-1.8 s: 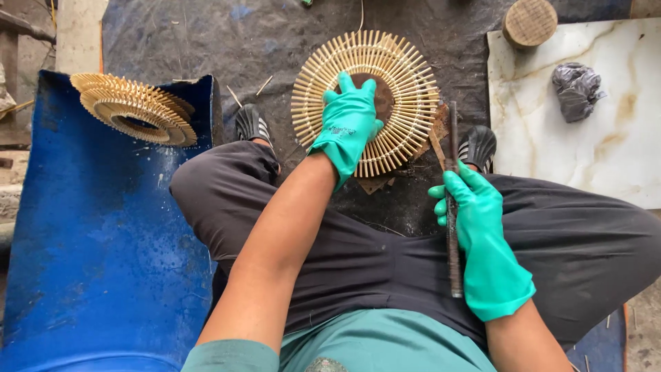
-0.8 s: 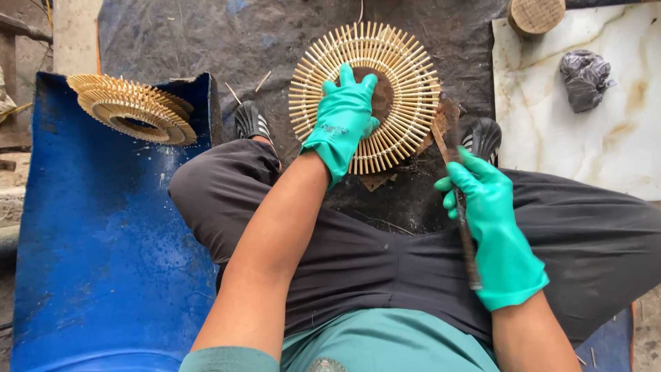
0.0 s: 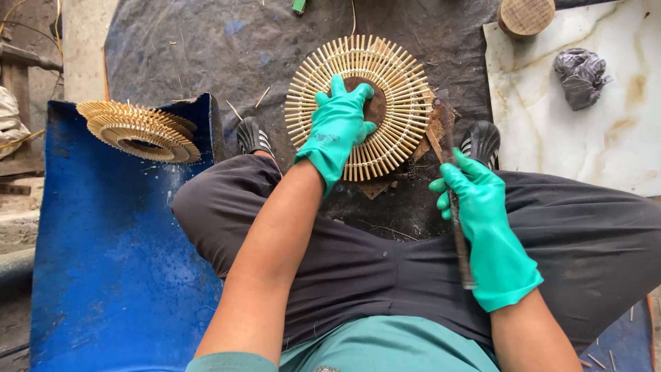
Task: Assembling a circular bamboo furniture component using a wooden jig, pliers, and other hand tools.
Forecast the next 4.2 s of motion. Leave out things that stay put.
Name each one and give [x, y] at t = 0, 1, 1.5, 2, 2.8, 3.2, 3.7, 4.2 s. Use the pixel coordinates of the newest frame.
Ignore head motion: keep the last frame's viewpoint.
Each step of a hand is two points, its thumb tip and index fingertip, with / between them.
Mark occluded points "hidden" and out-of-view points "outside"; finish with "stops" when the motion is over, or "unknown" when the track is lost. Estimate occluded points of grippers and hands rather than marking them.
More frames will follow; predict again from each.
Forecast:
round bamboo spoke wheel with wooden hub: [358, 107] [359, 106] [358, 107] [360, 103] [365, 100] [367, 102] [370, 101] [375, 104]
left hand: [368, 135]/[370, 95] [367, 133]/[362, 85] [362, 134]/[366, 88] [365, 130]/[372, 87] [368, 126]/[359, 75] [370, 130]/[362, 78] [367, 128]/[347, 90] [369, 132]/[352, 93]
right hand: [446, 169]/[445, 155] [447, 166]/[446, 152] [448, 167]/[448, 151] [448, 166]/[448, 151] [450, 166]/[447, 154] [452, 166]/[450, 154] [456, 164]/[454, 153] [459, 165]/[456, 154]

